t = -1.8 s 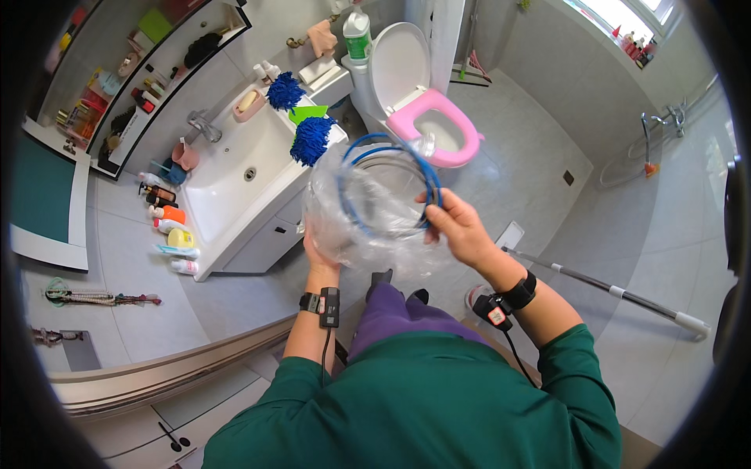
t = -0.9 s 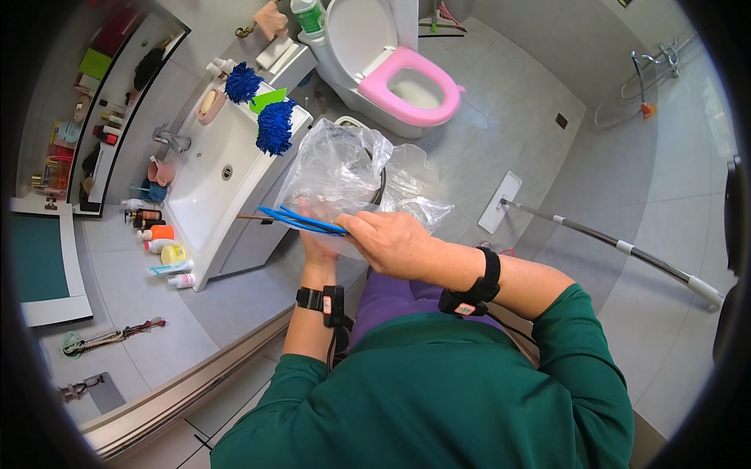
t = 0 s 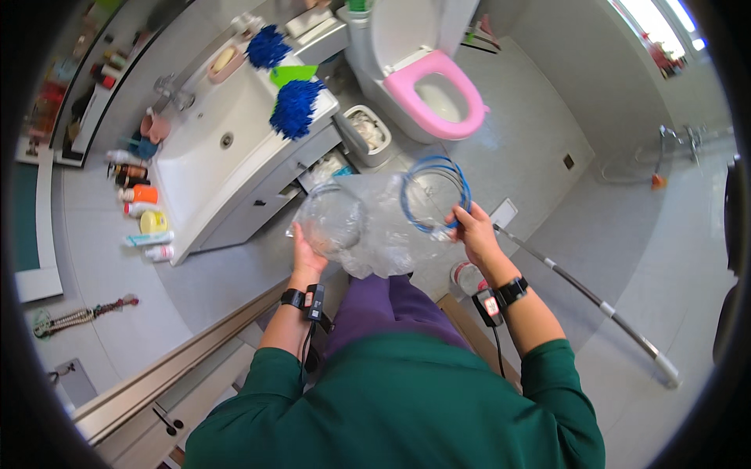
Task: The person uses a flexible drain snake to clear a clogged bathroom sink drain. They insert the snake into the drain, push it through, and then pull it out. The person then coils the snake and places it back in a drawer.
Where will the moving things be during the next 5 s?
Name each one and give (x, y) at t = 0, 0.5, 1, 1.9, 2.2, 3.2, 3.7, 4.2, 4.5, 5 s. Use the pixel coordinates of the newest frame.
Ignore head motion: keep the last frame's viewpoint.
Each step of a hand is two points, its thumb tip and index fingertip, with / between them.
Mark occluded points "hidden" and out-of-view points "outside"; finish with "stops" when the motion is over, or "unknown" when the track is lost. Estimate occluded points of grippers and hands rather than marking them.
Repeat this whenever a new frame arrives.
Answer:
blue and steel drain snake: (435, 195) (460, 204) (443, 210) (444, 178) (478, 179) (484, 164) (479, 191) (444, 204) (455, 225) (455, 226)
clear plastic bag with metal coil: (366, 223) (353, 227) (348, 185) (343, 180) stops
left hand: (294, 222)/(316, 216) (295, 241)/(310, 231) (321, 194)/(332, 200) (424, 181)/(419, 178) (454, 174)/(452, 179) (429, 133)/(439, 162) (464, 180)/(454, 210) (425, 175)/(419, 206) (448, 178)/(443, 214) (450, 163)/(451, 188)
right hand: (457, 206)/(453, 209) (474, 215)/(472, 216) (464, 224)/(459, 224) (431, 221)/(441, 205) (461, 222)/(467, 217) (487, 236)/(487, 230) (496, 188)/(500, 199) (539, 177)/(543, 168) (513, 198)/(531, 178) (493, 211)/(482, 221)

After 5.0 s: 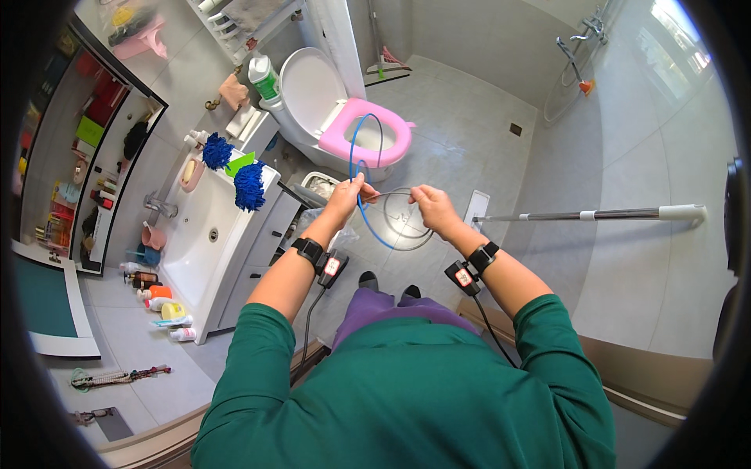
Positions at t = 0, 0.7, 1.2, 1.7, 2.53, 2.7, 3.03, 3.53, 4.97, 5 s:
blue and steel drain snake: (390, 217) (453, 192) (430, 249) (401, 300) (397, 297) (401, 289) (413, 262) (347, 273) (524, 229) (528, 227)
left hand: (360, 172)/(373, 191) (382, 200)/(377, 219) (361, 226)/(352, 248) (344, 201)/(340, 227) (308, 236)/(329, 241) (317, 256)/(333, 263) (375, 278)/(372, 266) (261, 259)/(282, 265) (350, 261)/(347, 244) (352, 260)/(350, 242)
right hand: (412, 190)/(411, 203) (504, 193)/(500, 193) (498, 217)/(489, 224) (462, 263)/(463, 262) (445, 229)/(454, 235) (429, 224)/(443, 228) (402, 237)/(414, 235) (358, 274)/(370, 267) (530, 198)/(539, 213) (536, 196)/(543, 211)

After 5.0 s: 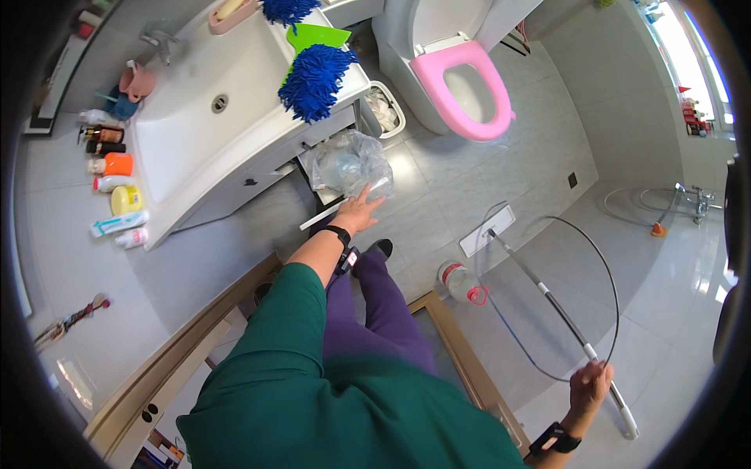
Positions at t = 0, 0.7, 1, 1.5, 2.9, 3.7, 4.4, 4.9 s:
blue and steel drain snake: (577, 378) (562, 340) (555, 318) (594, 314) (379, 305) (367, 192) (368, 202) (372, 247)
white vanity drawer: (332, 183) (332, 183) (336, 167) (318, 150) stops
left hand: (374, 221)/(383, 199) (338, 192)/(337, 186) (344, 196)/(345, 188) (370, 174)/(374, 177) (297, 213)/(305, 213) (287, 215)/(292, 219) (295, 206)/(294, 210) (285, 216)/(278, 212)
right hand: (602, 370)/(593, 375) (564, 345)/(553, 360) (557, 332)/(549, 351) (595, 329)/(586, 321) (411, 334)/(410, 333) (428, 215)/(430, 215) (405, 204)/(408, 206) (410, 238)/(414, 236)

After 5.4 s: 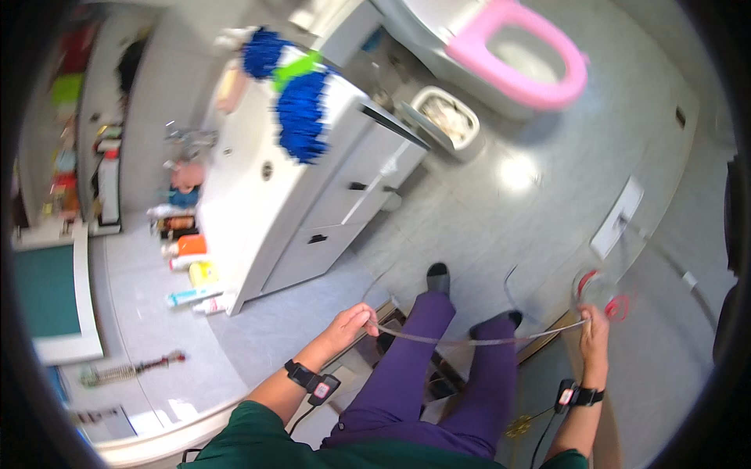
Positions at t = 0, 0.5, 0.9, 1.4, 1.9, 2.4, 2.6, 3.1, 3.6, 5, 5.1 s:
blue and steel drain snake: (516, 339) (432, 420) (456, 281) (478, 182) (467, 166) (470, 193) (472, 193) (487, 152) (311, 121) (276, 229) (268, 226)
round metal drain stopper: (266, 171) (266, 171) (266, 171) (264, 166) (262, 161) (261, 156) (234, 130) (219, 126) stops
left hand: (371, 316)/(375, 314) (196, 293)/(192, 285) (267, 198)/(266, 177) (289, 171)/(294, 168) (291, 170)/(295, 170) (272, 155)/(272, 159) (244, 130)/(249, 133) (242, 136)/(246, 139) (272, 162)/(273, 155) (271, 183)/(275, 179) (269, 182)/(274, 178)
right hand: (584, 312)/(581, 310) (594, 379)/(600, 373) (557, 355)/(567, 350) (550, 342)/(554, 360) (531, 333)/(540, 358) (529, 345)/(539, 365) (532, 333)/(540, 357) (551, 342)/(562, 372) (666, 268)/(660, 340) (331, 246)/(341, 248) (299, 238)/(308, 242)

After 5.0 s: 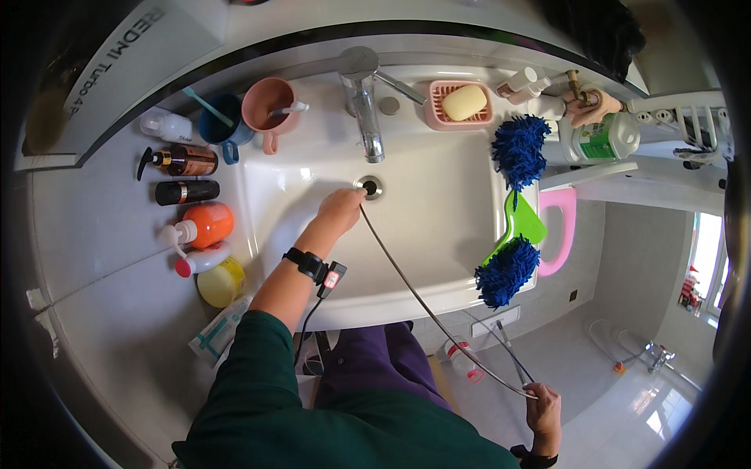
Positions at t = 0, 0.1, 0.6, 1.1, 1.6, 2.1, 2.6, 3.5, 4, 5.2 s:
blue and steel drain snake: (469, 353) (469, 352) (469, 353) (482, 325) (506, 312) (520, 315) (514, 309) (511, 307) (496, 266) (441, 237)
left hand: (360, 199)/(363, 195) (355, 193)/(360, 190) (359, 200)/(363, 195) (375, 184)/(371, 177) (376, 192)/(377, 183) (409, 217)/(407, 213) (388, 193)/(394, 191) (389, 201)/(391, 199) (363, 174)/(364, 171) (394, 206)/(390, 187)
right hand: (530, 392)/(529, 392) (528, 391)/(527, 391) (530, 385)/(529, 387) (537, 385)/(532, 377) (542, 366)/(539, 362) (554, 375)/(553, 361) (548, 366)/(547, 339) (552, 367)/(549, 348) (551, 338)/(539, 317) (478, 281)/(461, 249)

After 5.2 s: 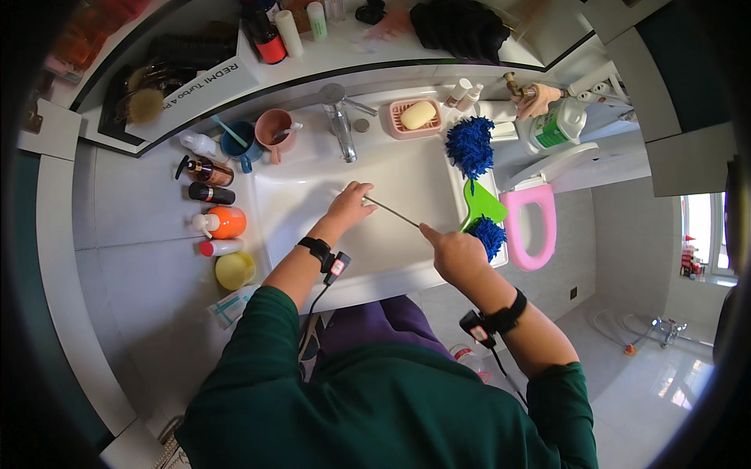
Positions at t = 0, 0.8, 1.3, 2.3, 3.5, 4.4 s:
blue and steel drain snake: (413, 223) (409, 226) (394, 223) (402, 237) (396, 230) (398, 229)
left hand: (375, 206)/(371, 192) (368, 196)/(359, 200) (349, 182)/(344, 193) (344, 206)/(344, 206) (348, 195)/(345, 195) (347, 188)/(342, 190)
right hand: (443, 249)/(426, 225) (439, 257)/(423, 231) (425, 253)/(408, 226) (436, 267)/(416, 238) stops

